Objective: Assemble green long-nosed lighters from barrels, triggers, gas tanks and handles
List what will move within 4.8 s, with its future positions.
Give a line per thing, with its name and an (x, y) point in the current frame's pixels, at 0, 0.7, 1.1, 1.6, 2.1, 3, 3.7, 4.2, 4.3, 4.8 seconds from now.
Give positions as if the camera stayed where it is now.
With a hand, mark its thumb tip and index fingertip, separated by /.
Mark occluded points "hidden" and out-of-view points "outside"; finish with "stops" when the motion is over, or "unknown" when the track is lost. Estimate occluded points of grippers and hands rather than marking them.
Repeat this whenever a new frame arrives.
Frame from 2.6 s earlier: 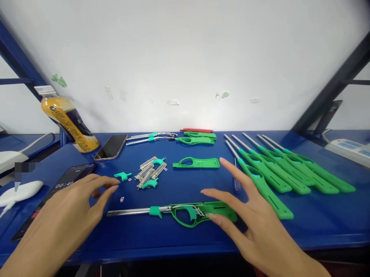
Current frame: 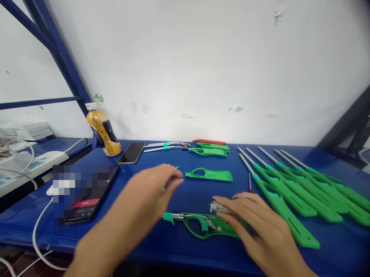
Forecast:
clear gas tank: (222, 208) (222, 212) (228, 210) (232, 205) (238, 204) (240, 214) (242, 220) (248, 200) (247, 200) (245, 201)
small metal valve lever: hidden hidden hidden (221, 198) (229, 198) (238, 206) (239, 213) (240, 192) (239, 193) (235, 193)
left hand: (176, 185)/(179, 187) (142, 198)/(141, 200) (197, 194)/(192, 201) (213, 190)/(217, 202) (217, 192)/(224, 202) (218, 197)/(232, 212) (217, 200)/(238, 216) (210, 198)/(216, 202) (210, 204)/(215, 209) (209, 208)/(212, 218)
right hand: (225, 214)/(215, 202) (225, 215)/(216, 207) (229, 213)/(219, 204) (237, 211)/(224, 206) (245, 205)/(247, 231) (242, 218)/(239, 240) (240, 224)/(242, 251) (245, 202)/(237, 210) (243, 203)/(234, 208) (239, 203)/(232, 205)

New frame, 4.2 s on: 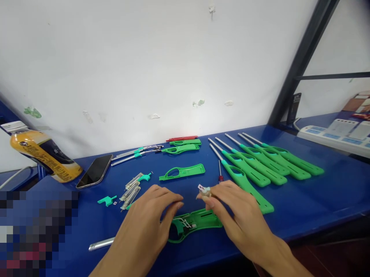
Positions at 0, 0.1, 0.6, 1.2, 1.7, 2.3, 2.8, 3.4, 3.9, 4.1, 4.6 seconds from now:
clear gas tank: (208, 193) (207, 193) (207, 194) (201, 202) (195, 212) (193, 211) (193, 211) (192, 213) (193, 212) (193, 212) (196, 208)
small metal valve lever: (201, 187) (199, 189) (197, 189) (188, 201) (186, 212) hidden hidden hidden hidden hidden hidden
left hand: (179, 200)/(186, 202) (182, 205)/(188, 209) (183, 209)/(188, 218) (175, 213)/(186, 208) (175, 214)/(185, 209) (173, 215)/(186, 211) (176, 214)/(184, 213) (175, 215)/(187, 214) (175, 215)/(185, 214) (176, 214)/(186, 215) (179, 225)/(183, 211)
right hand: (206, 196)/(202, 206) (205, 197)/(199, 204) (202, 198)/(197, 202) (199, 201)/(195, 207) (195, 208)/(191, 215) (192, 211)/(188, 214) (196, 208)/(190, 214) (192, 215)/(188, 218) (194, 211)/(189, 215) (193, 212)/(188, 215) (193, 208)/(192, 211)

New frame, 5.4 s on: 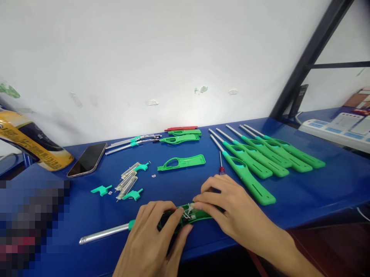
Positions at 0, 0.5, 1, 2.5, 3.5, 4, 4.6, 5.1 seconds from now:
green long-nosed lighter body with metal barrel: (166, 220) (167, 220) (167, 221) (164, 221) (156, 223) (157, 221) stops
green handle cover shell: (182, 163) (182, 163) (182, 163) (180, 161) (183, 212) (185, 215) stops
left hand: (181, 222)/(185, 212) (180, 222)/(190, 213) (181, 222)/(189, 213) (159, 215)/(170, 195) (146, 221)/(155, 203) (148, 222)/(158, 210) (145, 220)/(158, 215) (131, 232)/(160, 209)
right hand: (197, 203)/(194, 208) (196, 205)/(192, 209) (197, 200)/(199, 202) (199, 159)/(184, 162) (195, 218)/(186, 199) (193, 222)/(186, 206) (197, 220)/(186, 203) (200, 220)/(185, 200)

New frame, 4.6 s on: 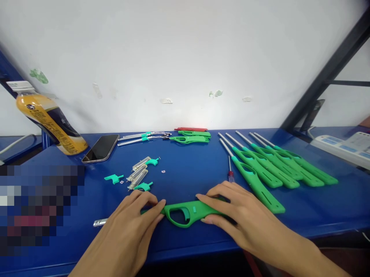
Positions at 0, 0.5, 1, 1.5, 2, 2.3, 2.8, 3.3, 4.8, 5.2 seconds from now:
green long-nosed lighter body with metal barrel: (169, 213) (169, 214) (169, 213) (171, 211) (172, 215) (174, 214) (179, 215) (172, 208) (180, 208) (180, 208)
green handle cover shell: (195, 211) (196, 211) (195, 211) (199, 212) (203, 217) (204, 217) (205, 218) hidden hidden hidden
left hand: (157, 210)/(168, 208) (142, 220)/(169, 202) (142, 221)/(149, 212) (140, 223)/(165, 202) (142, 215)/(171, 201) (149, 212)/(172, 200) (169, 220)/(178, 203) (165, 210)/(170, 205) (155, 166)/(156, 170) (129, 181)/(129, 187)
right hand: (206, 218)/(195, 200) (208, 218)/(195, 198) (208, 220)/(196, 199) (211, 224)/(198, 202) (218, 227)/(198, 203) (213, 228)/(198, 202) (220, 224)/(206, 210) (216, 206)/(202, 197) (222, 188)/(223, 190) (223, 186)/(225, 183)

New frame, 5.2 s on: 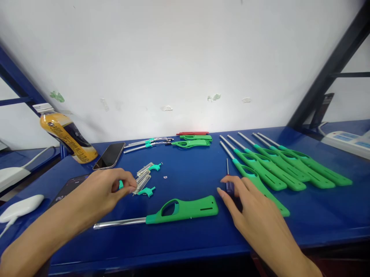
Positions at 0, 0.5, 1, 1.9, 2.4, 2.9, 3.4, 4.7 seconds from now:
screwdriver with purple and red handle: (228, 178) (230, 180) (229, 183) (251, 180) (251, 179) (251, 180) (250, 184) (224, 179)
left hand: (133, 187)/(134, 192) (141, 192)/(145, 195) (149, 186)/(148, 193) (202, 191)/(215, 196) (203, 194)/(221, 195) (205, 193)/(221, 195) (209, 197)/(224, 189) (206, 208)/(213, 203)
right hand: (221, 189)/(225, 186) (223, 190)/(224, 191) (227, 193)/(225, 183) (273, 169)/(252, 175) (269, 169)/(252, 173) (269, 172)/(251, 175) (248, 177)/(255, 161) (220, 177)/(211, 160)

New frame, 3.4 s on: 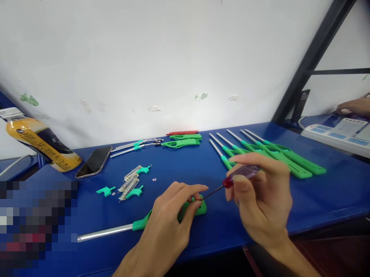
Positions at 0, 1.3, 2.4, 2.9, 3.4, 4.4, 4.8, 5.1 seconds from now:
green long-nosed lighter body with metal barrel: (159, 215) (158, 216) (157, 217) (155, 219) (154, 219) (154, 219) (152, 220) (151, 222)
screwdriver with purple and red handle: (228, 183) (205, 180) (201, 185) (199, 185) (202, 185) (198, 188) (200, 189) (201, 187)
left hand: (196, 198)/(209, 189) (195, 209)/(202, 203) (195, 210)/(202, 204) (186, 214)/(196, 200) (184, 214)/(195, 201) stops
right hand: (228, 176)/(233, 160) (204, 177)/(193, 161) (205, 182)/(187, 167) (203, 181)/(187, 166) (201, 183)/(190, 167) (206, 181)/(185, 167) (208, 184)/(191, 173) (203, 184)/(193, 174)

